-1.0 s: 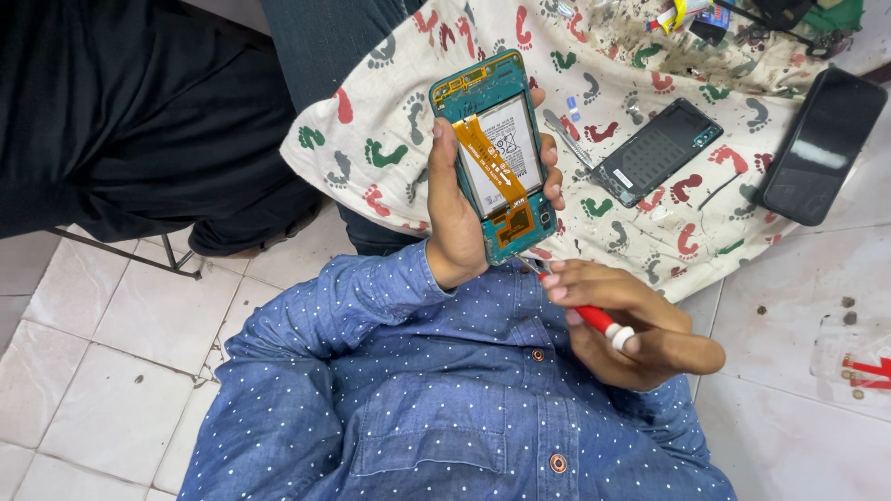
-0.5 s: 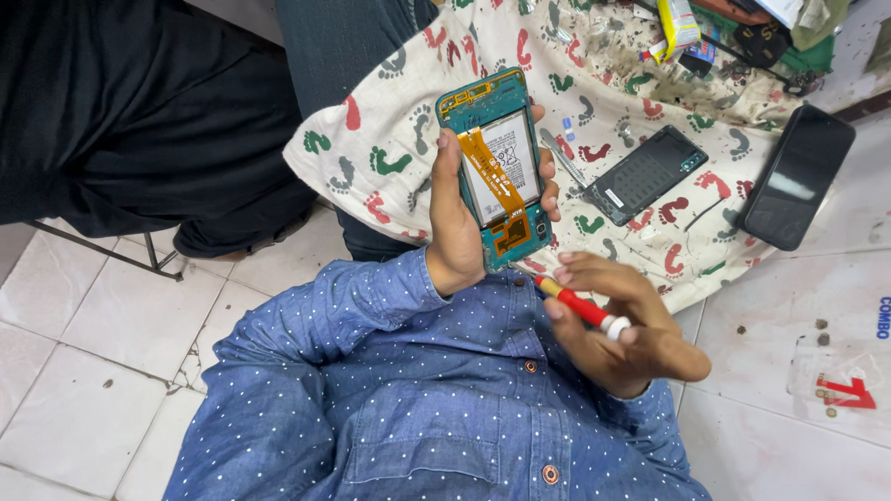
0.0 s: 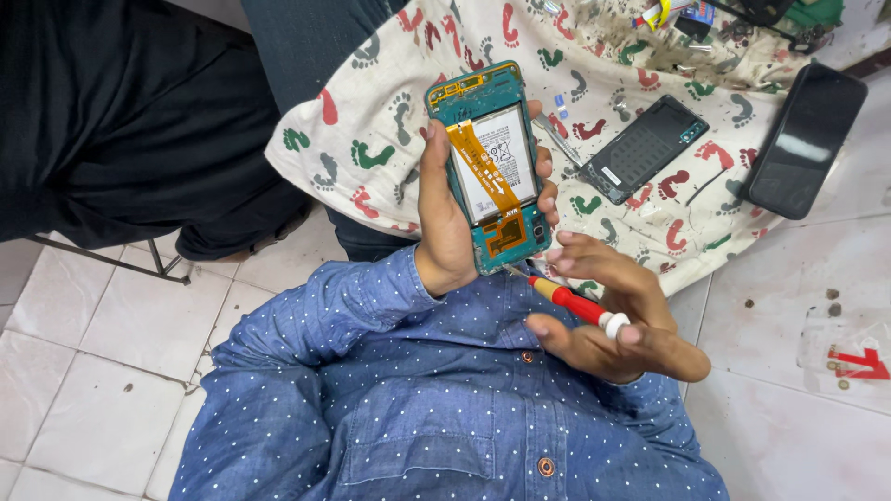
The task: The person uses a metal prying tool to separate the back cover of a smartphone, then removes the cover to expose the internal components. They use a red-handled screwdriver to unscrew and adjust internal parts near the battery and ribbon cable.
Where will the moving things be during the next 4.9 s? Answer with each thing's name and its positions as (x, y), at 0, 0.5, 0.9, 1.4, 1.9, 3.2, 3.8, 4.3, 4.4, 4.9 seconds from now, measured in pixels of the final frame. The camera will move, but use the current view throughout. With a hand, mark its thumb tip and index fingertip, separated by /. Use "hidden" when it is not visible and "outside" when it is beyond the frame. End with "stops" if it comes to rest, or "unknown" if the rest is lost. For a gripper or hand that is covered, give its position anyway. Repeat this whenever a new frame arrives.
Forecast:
red-handled screwdriver: (571, 301) (562, 309) (569, 293) (572, 291) (571, 274) (581, 271) (570, 282) (559, 307) (548, 313) (561, 303)
left hand: (422, 127)/(534, 112) (428, 128)/(536, 115) (438, 127)/(543, 114) (441, 121)/(544, 113) (435, 117)/(535, 110) (424, 117)/(522, 102) (426, 121)/(521, 106) (434, 128)/(530, 108) stops
right hand: (530, 319)/(627, 334) (547, 310)/(626, 327) (544, 303)/(633, 313) (548, 297)/(618, 298) (562, 278)/(640, 273) (559, 276)/(650, 279) (549, 285)/(634, 294) (523, 308)/(619, 328) (527, 310)/(611, 325) (531, 314)/(623, 324)

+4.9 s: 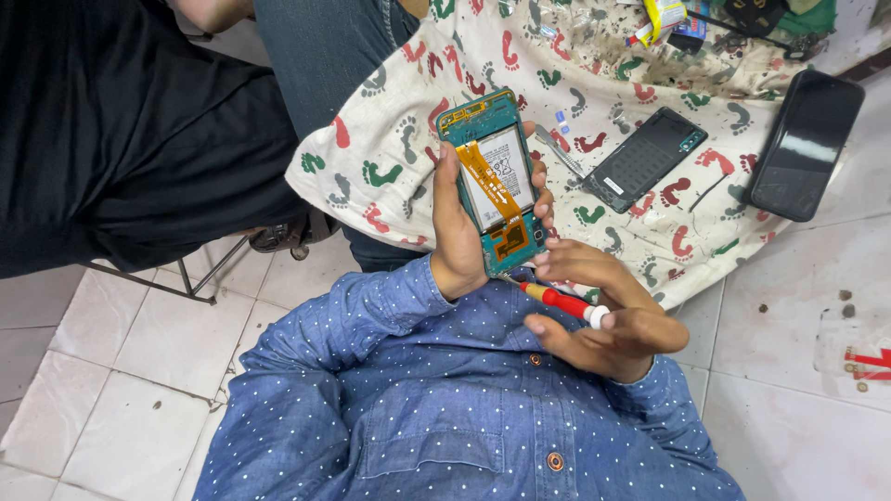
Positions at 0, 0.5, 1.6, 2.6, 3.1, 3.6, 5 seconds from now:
opened teal smartphone with exposed battery: (493, 182) (497, 183) (493, 186) (493, 180) (503, 185) (505, 183) (411, 116)
red-handled screwdriver: (560, 301) (557, 313) (562, 286) (569, 246) (576, 246) (575, 249) (464, 289)
left hand: (437, 143)/(531, 125) (442, 144)/(535, 127) (438, 142)/(529, 127) (433, 138)/(530, 120) (448, 151)/(545, 136) (451, 150)/(547, 134) (323, 92)/(447, 89)
right hand: (532, 313)/(617, 319) (536, 308)/(611, 317) (538, 294)/(616, 296) (567, 252)/(626, 229) (560, 245)/(620, 225) (562, 250)/(627, 232) (470, 297)/(495, 287)

